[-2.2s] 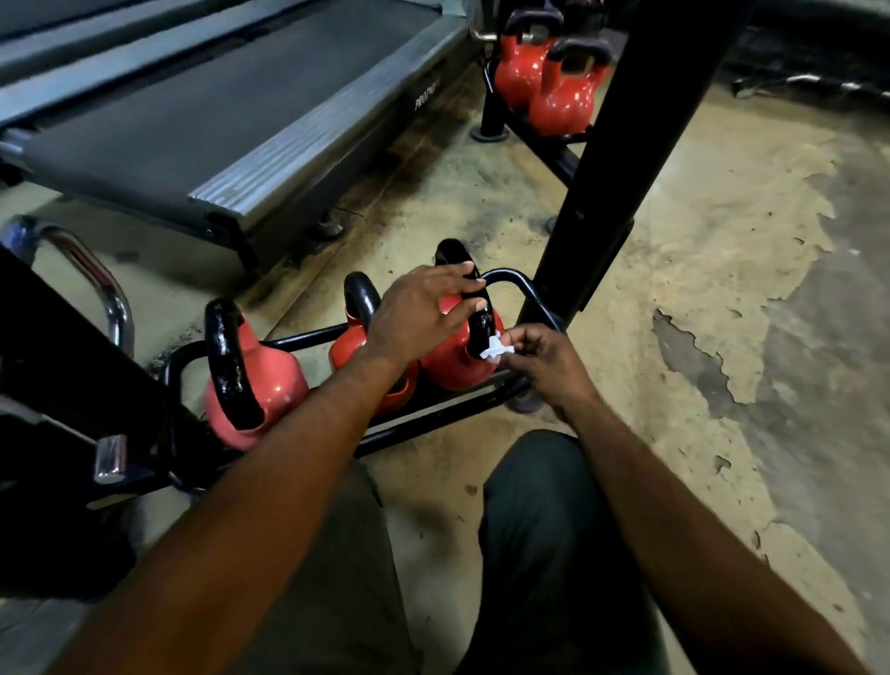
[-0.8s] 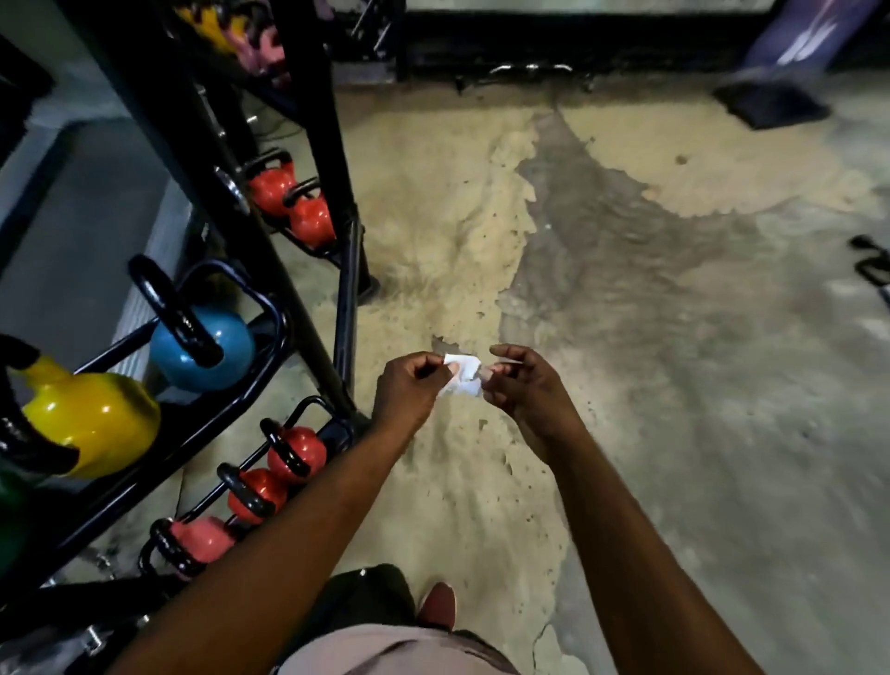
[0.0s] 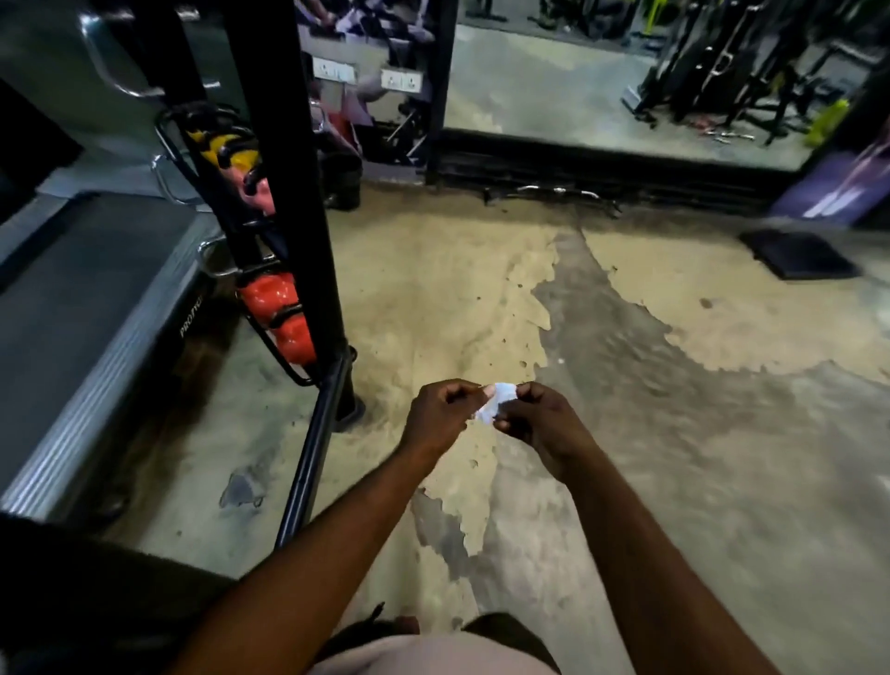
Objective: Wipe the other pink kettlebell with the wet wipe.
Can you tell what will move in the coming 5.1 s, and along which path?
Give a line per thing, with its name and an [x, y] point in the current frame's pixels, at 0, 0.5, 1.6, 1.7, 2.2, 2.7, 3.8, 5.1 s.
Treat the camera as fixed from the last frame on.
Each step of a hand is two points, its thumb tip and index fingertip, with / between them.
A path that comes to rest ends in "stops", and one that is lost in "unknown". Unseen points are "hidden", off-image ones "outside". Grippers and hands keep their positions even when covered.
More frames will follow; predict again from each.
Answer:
white wet wipe: [496, 401] [468, 241] [329, 139] [319, 141] [305, 151] [298, 168] [301, 157] [255, 149]
left hand: [493, 387]/[488, 401] [465, 245]/[465, 249] [296, 149]/[279, 135] [277, 159]/[260, 154] [266, 172]/[255, 169] [264, 169]/[253, 168] [268, 166]/[256, 164] [278, 146]/[261, 144]
right hand: [500, 408]/[503, 406] [472, 241]/[465, 238] [333, 138]/[324, 138] [321, 139]/[316, 137] [312, 149]/[306, 156] [310, 170]/[305, 172] [310, 162]/[305, 159] [256, 151]/[254, 148]

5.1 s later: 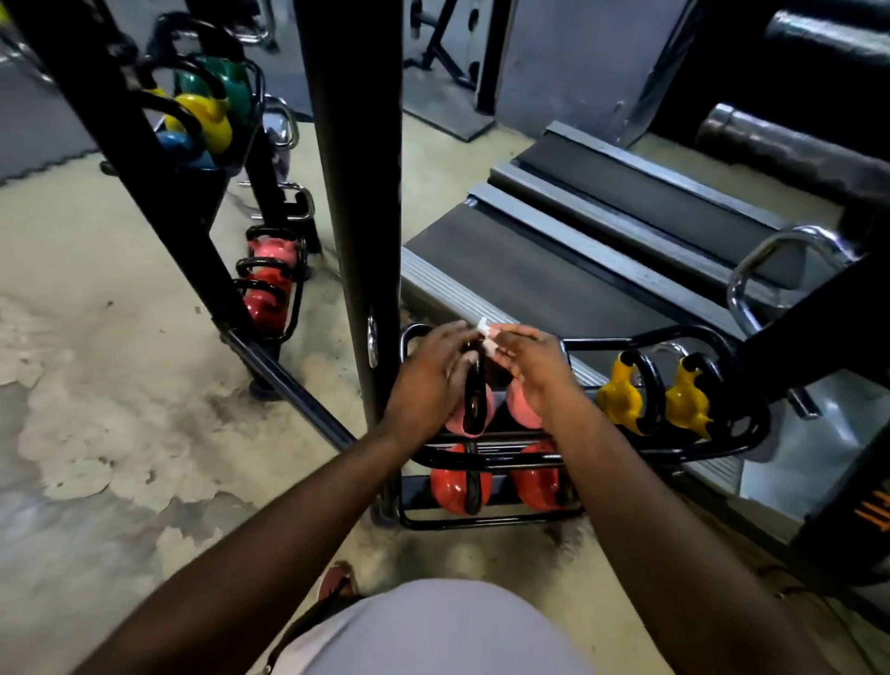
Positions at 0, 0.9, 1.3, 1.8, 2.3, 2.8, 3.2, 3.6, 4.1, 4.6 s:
white wet wipe: [487, 335] [457, 335] [464, 334] [490, 360] [475, 334] [465, 367] [468, 359] [476, 340] [481, 367] [468, 368]
left hand: [469, 356]/[474, 332] [478, 421]/[486, 398] [478, 420]/[485, 394] [476, 419]/[484, 393] [475, 425]/[483, 395] [474, 430]/[485, 394] [474, 430]/[484, 395] [475, 425]/[483, 391] [473, 427]/[483, 392] [460, 453]/[483, 423]
right hand: [488, 337]/[485, 331] [464, 326]/[463, 330] [454, 345]/[453, 347] [485, 358]/[476, 355] [486, 335]/[476, 331] [462, 364]/[467, 367] [481, 339]/[458, 357] [488, 366]/[479, 353] [490, 375]/[485, 370] [471, 369]/[468, 358]

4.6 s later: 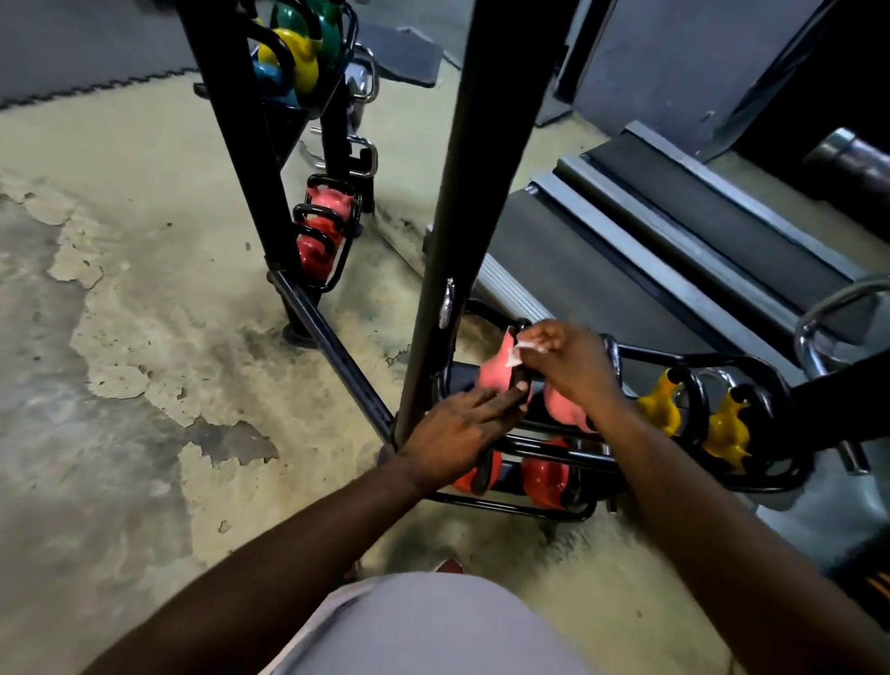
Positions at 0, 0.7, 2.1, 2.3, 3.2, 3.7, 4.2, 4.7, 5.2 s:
white wet wipe: [519, 352] [532, 343] hidden [502, 394] [521, 398] [532, 391] [522, 394] [515, 414] [534, 392]
left hand: [494, 433]/[523, 408] [521, 331]/[536, 305] [559, 350]/[542, 332] [556, 351]/[541, 333] [540, 340]/[533, 322] stops
right hand: [521, 354]/[521, 343] [533, 357]/[533, 341] [492, 393]/[499, 380] [499, 433]/[496, 433] [531, 410]/[527, 418] [543, 405]/[543, 377] [519, 416]/[521, 391] [506, 429]/[508, 415] [536, 392]/[535, 378]

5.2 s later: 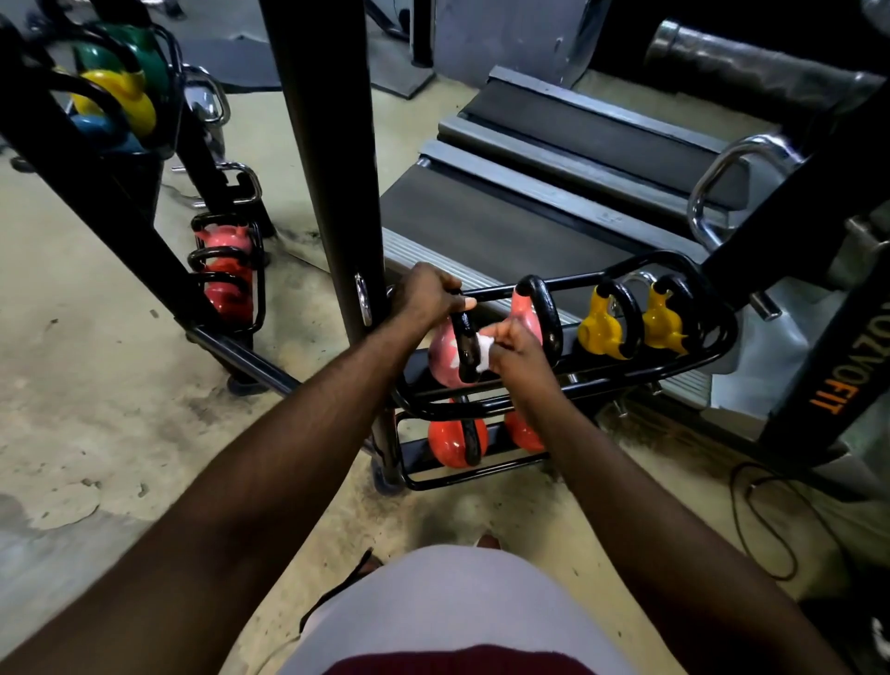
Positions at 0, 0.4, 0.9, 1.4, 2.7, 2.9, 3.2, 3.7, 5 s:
white wet wipe: [484, 352] [482, 319] [479, 318] [559, 300] [547, 351] [549, 352] [559, 332] [564, 336] [555, 286]
left hand: [471, 303]/[458, 288] [470, 299]/[455, 286] [468, 304]/[455, 288] [498, 276]/[492, 261] [556, 287]/[545, 277] [550, 286]/[540, 276] [548, 288]/[539, 276] [547, 289]/[538, 278] [570, 348]/[565, 322]
right hand: [486, 351]/[480, 338] [488, 330]/[483, 311] [479, 332]/[476, 316] [571, 298]/[572, 287] [554, 362]/[555, 355] [550, 364]/[553, 356] [574, 330]/[578, 320] [552, 343]/[558, 319] [569, 293]/[551, 277]

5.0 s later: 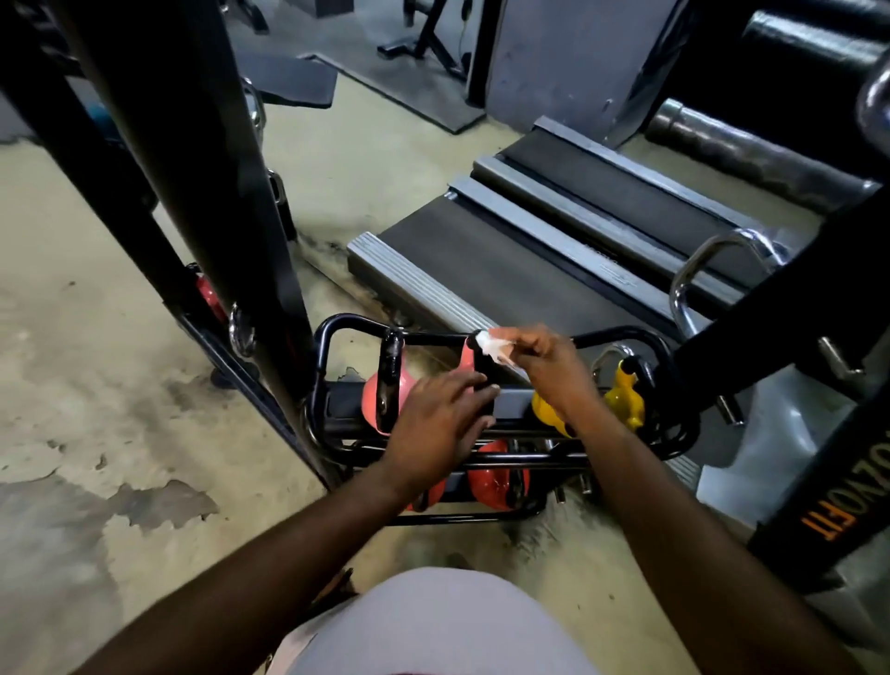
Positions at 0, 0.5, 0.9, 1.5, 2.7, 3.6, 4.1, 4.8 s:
white wet wipe: [494, 347] [472, 358] [468, 342] [488, 330] [490, 334] [482, 342] [459, 380] [492, 364]
left hand: [489, 417]/[493, 386] [483, 420]/[493, 391] [486, 420]/[497, 389] [472, 425]/[491, 391] [475, 426]/[491, 387] [464, 448]/[491, 414] [457, 450]/[493, 411] [478, 333]/[481, 317]
right hand: [509, 356]/[490, 337] [485, 348]/[464, 358] [484, 329]/[461, 344] [488, 343]/[487, 335] [493, 352]/[491, 341] [496, 355]/[476, 340] [473, 377]/[484, 373] [491, 383]/[492, 369]

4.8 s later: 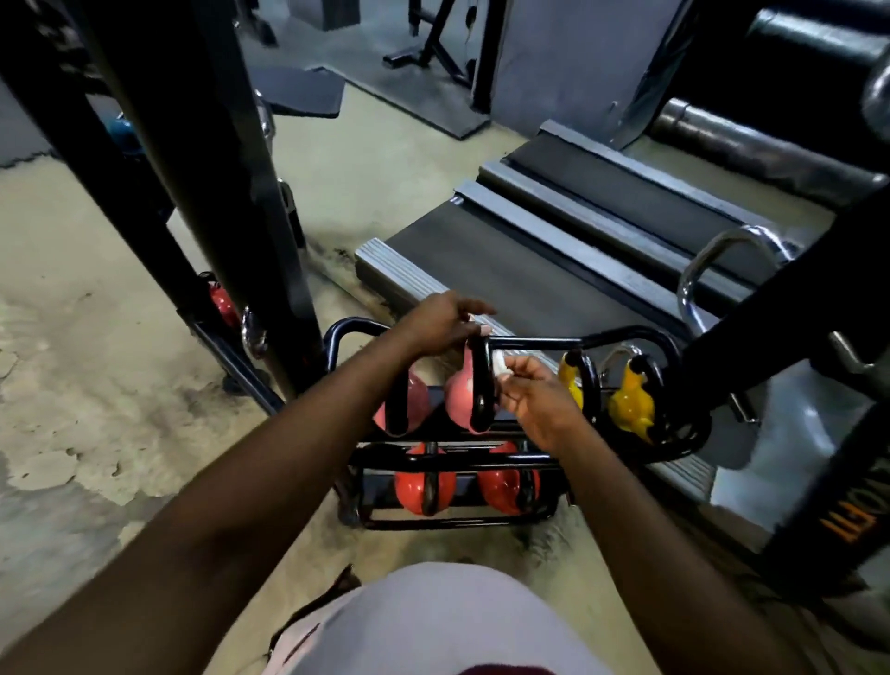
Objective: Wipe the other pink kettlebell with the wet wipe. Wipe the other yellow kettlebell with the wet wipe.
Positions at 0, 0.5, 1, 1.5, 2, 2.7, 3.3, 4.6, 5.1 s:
white wet wipe: [501, 365] [502, 396] [504, 394] [505, 392] [508, 427] [501, 375] [493, 385] [597, 394] [578, 403]
left hand: [486, 333]/[489, 318] [504, 340]/[505, 338] [510, 343]/[507, 341] [508, 346]/[505, 337] [504, 349]/[501, 341] [504, 362]/[503, 339] [500, 345]/[501, 336] [601, 360]/[590, 349] [599, 358]/[590, 348]
right hand: [499, 383]/[501, 369] [511, 407]/[504, 390] [481, 404]/[488, 393] [514, 405]/[510, 392] [512, 435]/[513, 424] [504, 380]/[492, 364] [509, 392]/[493, 379] [600, 416]/[598, 389] [576, 415]/[577, 407]

